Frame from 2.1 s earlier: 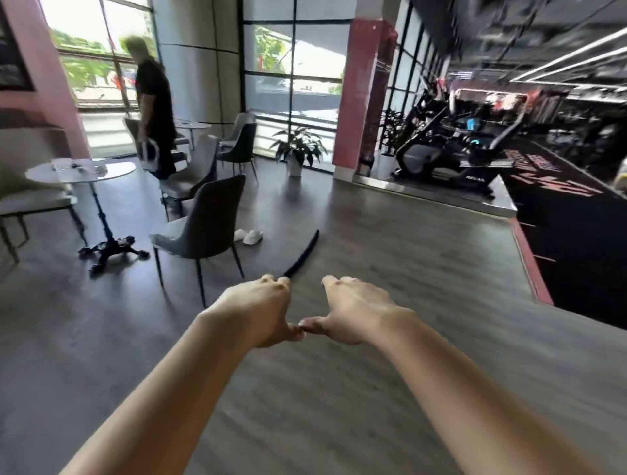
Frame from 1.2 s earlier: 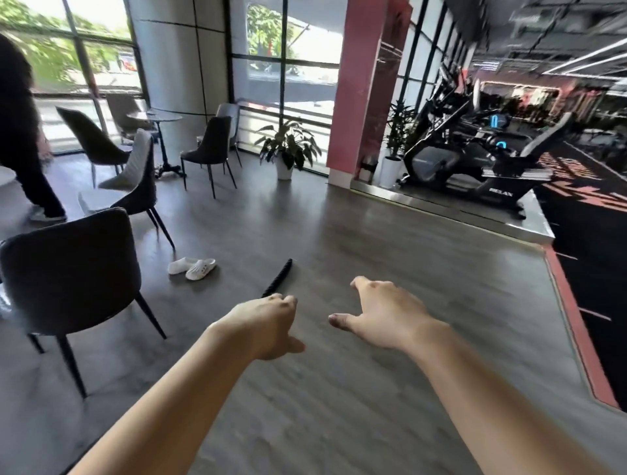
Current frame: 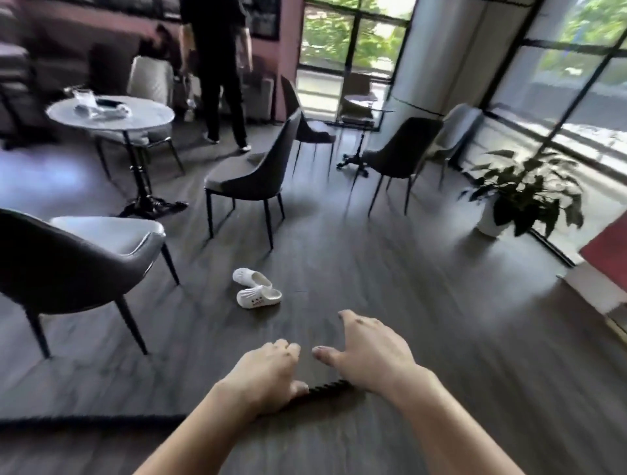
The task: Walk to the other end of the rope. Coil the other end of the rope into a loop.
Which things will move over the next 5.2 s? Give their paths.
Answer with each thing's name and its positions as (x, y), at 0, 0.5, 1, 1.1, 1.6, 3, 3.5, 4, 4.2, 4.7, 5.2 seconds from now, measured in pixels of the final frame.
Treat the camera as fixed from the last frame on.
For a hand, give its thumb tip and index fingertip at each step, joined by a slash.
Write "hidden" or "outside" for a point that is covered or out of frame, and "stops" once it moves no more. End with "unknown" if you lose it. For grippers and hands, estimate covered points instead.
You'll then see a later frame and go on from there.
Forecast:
thick black battle rope: (157, 422) (157, 422) (157, 422) (157, 422) (157, 422) outside (253, 467) outside outside outside (190, 456)
left hand: (312, 375)/(298, 348) (357, 294)/(328, 281) (326, 349)/(297, 344) (315, 360)/(291, 356) (305, 404)/(288, 393) outside (288, 462)/(259, 474) outside outside (239, 468)/(204, 472) outside
right hand: (315, 338)/(340, 310) (354, 272)/(347, 242) (314, 337)/(306, 312) (304, 348)/(298, 324) (312, 382)/(319, 380) (282, 446)/(270, 455) outside/(248, 452) (236, 464)/outside (233, 462)/(219, 474) (226, 447)/(213, 446) (195, 473)/(207, 439)

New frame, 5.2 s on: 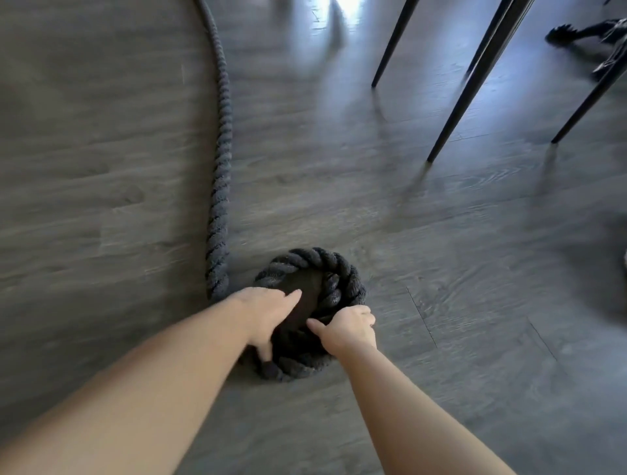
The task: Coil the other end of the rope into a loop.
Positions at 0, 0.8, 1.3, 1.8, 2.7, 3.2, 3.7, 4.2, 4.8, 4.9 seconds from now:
thick black battle rope: (328, 294) (266, 201) (259, 195) (239, 188) (229, 157) (241, 163) (244, 159) (237, 131) (217, 110) (216, 101)
left hand: (257, 351)/(295, 282) (269, 282)/(254, 249) (208, 247)/(231, 201) (280, 229)/(247, 205) (282, 180)/(239, 157) (207, 170)/(231, 124) (221, 172)/(230, 132) (200, 131)/(221, 114) (195, 114)/(183, 101) (202, 115)/(187, 101)
right hand: (308, 319)/(360, 315) (272, 243)/(326, 244) (277, 225)/(329, 212) (271, 204)/(315, 187) (258, 161)/(291, 134) (256, 152)/(278, 121) (252, 136)/(276, 112) (243, 124)/(272, 110) (226, 104)/(257, 98) (221, 99)/(253, 96)

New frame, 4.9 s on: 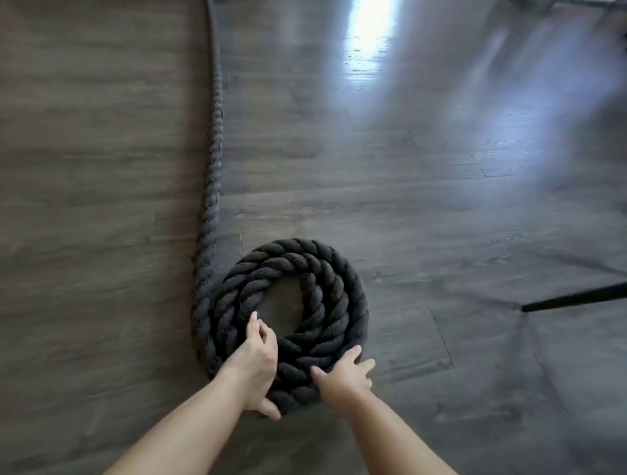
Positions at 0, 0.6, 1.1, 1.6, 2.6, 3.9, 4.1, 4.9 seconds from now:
thick black battle rope: (299, 338) (285, 303) (270, 204) (282, 214) (252, 165) (234, 124) (232, 109) (233, 75)
left hand: (285, 405)/(252, 337) (210, 345)/(260, 275) (308, 295)/(282, 244) (268, 265)/(282, 207) (205, 169)/(241, 137) (221, 150)/(224, 121) (248, 132)/(232, 110) (212, 100)/(212, 69)
right hand: (316, 362)/(364, 346) (299, 317)/(348, 291) (292, 244)/(337, 230) (299, 215)/(327, 183) (267, 173)/(293, 154) (256, 124)/(286, 107) (255, 103)/(277, 90) (254, 79)/(262, 63)

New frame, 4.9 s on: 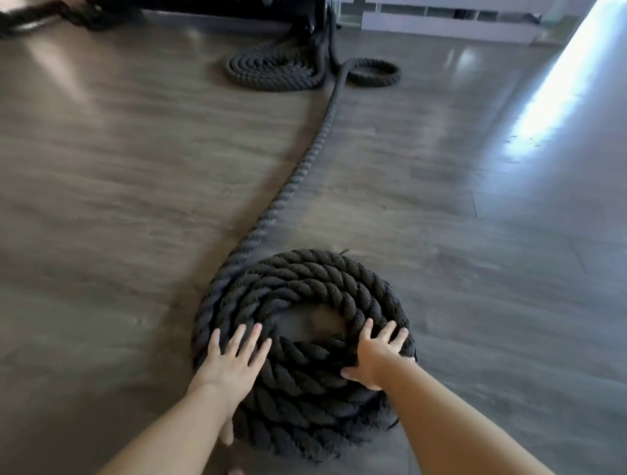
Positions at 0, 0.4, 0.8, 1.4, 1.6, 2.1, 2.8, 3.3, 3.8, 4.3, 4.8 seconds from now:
thick black battle rope: (304, 353) (305, 290) (307, 251) (329, 194) (332, 184) (336, 179) (336, 133) (349, 105) (354, 98) (354, 95) (357, 87)
left hand: (236, 432)/(269, 336) (315, 370)/(293, 304) (244, 297)/(285, 245) (311, 243)/(322, 198) (306, 237)/(314, 191) (289, 211)/(308, 179) (346, 169)/(333, 154) (347, 145)/(342, 124) (348, 126)/(347, 111) (342, 126)/(339, 112) (341, 121)/(336, 99)
right hand: (342, 364)/(371, 315) (314, 305)/(367, 293) (334, 268)/(367, 236) (329, 212)/(364, 199) (341, 201)/(365, 183) (355, 198)/(366, 186) (343, 162)/(369, 151) (372, 123)/(388, 108) (368, 121)/(390, 112) (358, 118)/(384, 114) (372, 109)/(393, 101)

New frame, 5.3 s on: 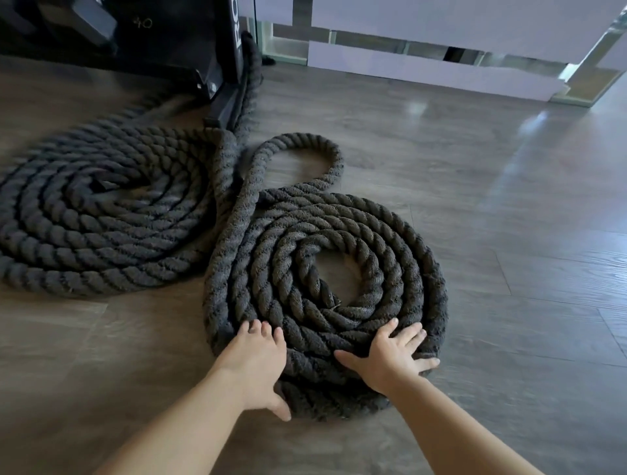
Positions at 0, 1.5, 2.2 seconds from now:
thick black battle rope: (318, 304) (340, 207) (266, 140)
left hand: (291, 408)/(279, 316) (339, 264)/(311, 231) (234, 232)/(207, 224)
right hand: (333, 350)/(398, 319) (384, 237)/(414, 212) (350, 215)/(371, 223)

